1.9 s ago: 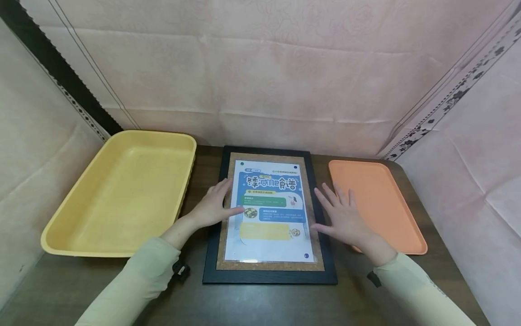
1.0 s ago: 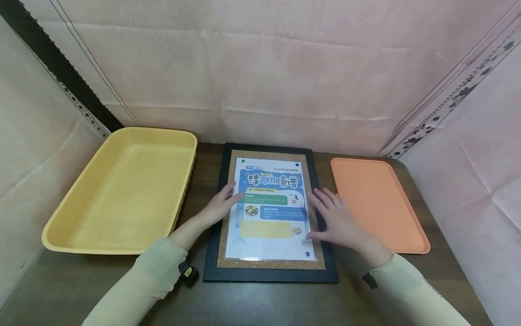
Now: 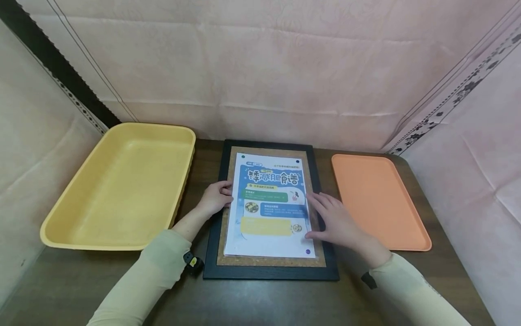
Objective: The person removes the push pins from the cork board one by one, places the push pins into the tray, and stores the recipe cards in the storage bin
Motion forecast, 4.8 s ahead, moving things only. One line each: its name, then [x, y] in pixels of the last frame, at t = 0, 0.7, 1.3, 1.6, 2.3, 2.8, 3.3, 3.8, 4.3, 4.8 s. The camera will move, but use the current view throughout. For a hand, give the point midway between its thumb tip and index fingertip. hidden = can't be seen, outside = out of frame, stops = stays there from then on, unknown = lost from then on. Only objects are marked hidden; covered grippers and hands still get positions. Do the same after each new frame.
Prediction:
purple push pin: [308, 251] hidden hidden hidden hidden hidden hidden [305, 241] [314, 221] [329, 206]
right hand: [302, 216] [300, 242] [303, 254] [302, 255] [303, 255] [304, 254] [304, 254] [303, 240] [314, 218] [327, 203]

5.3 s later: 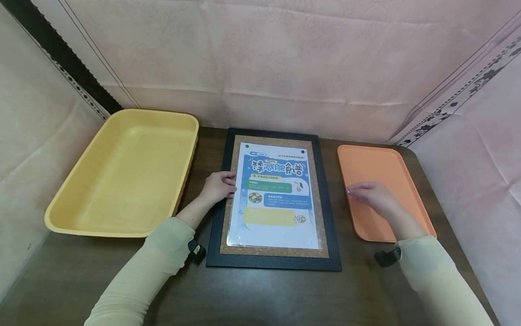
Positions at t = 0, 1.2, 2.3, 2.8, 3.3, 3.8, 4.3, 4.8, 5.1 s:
purple push pin: [348, 191] hidden hidden hidden hidden hidden hidden hidden [359, 198]
right hand: [347, 189] [360, 191] [357, 193] [358, 192] [349, 170] [322, 153] [308, 150] stops

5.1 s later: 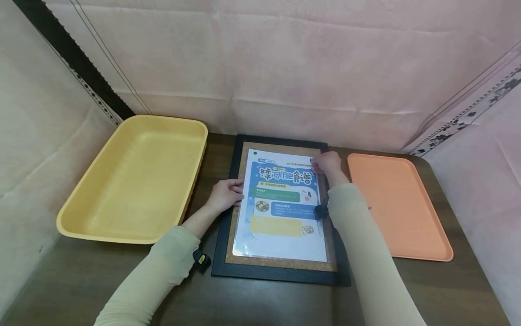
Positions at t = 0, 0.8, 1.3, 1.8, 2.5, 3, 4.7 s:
dark blue push pin: [312, 160] hidden hidden hidden hidden hidden [379, 193]
right hand: [314, 159] [310, 161] [309, 160] [312, 161] [316, 163] [319, 166] [373, 184]

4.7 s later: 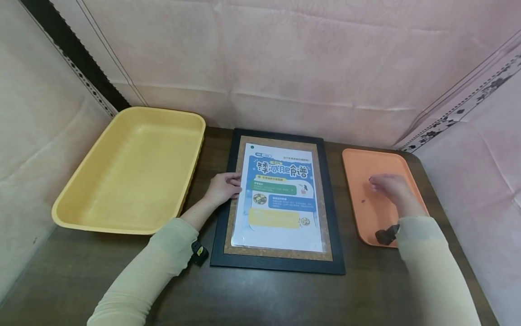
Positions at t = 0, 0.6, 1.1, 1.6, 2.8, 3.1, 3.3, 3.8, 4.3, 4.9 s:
right hand: [367, 179] [370, 189] [368, 189] [369, 166] [280, 141] [269, 141] [263, 141] [254, 144] [251, 147] [250, 148]

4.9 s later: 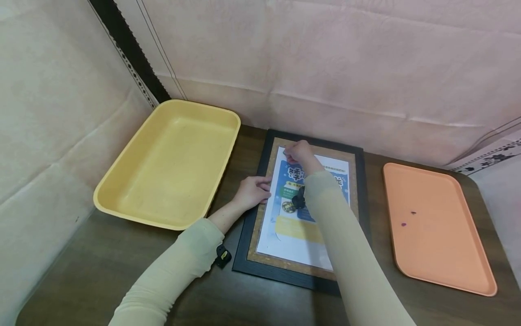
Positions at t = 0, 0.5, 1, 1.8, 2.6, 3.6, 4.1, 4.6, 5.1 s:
green push pin: [285, 152] [290, 155] [298, 160] [321, 170] [342, 182] hidden hidden hidden hidden
blue and white recipe cards: [309, 209] [309, 209] [309, 209] [309, 209] [309, 209] [309, 209] [310, 208] [310, 203] [294, 180]
left hand: [270, 186] [270, 186] [270, 186] [270, 186] [270, 186] [270, 185] [270, 185] [271, 183] [251, 157]
right hand: [284, 151] [288, 151] [296, 156] [317, 165] [340, 179] [381, 207] [388, 216] [392, 223] [393, 221]

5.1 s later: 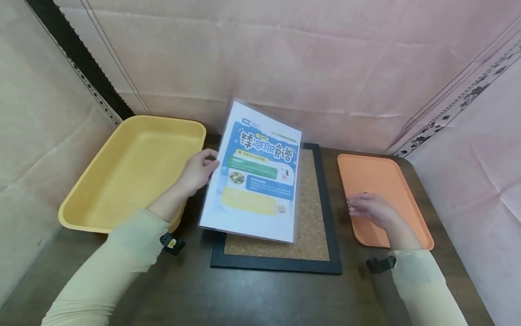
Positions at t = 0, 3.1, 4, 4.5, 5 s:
blue and white recipe cards: [256, 173] [140, 176] [136, 175] stops
left hand: [217, 159] [105, 150] [215, 152] [240, 161] unknown
right hand: [345, 201] [345, 202] [354, 202] [363, 209] unknown

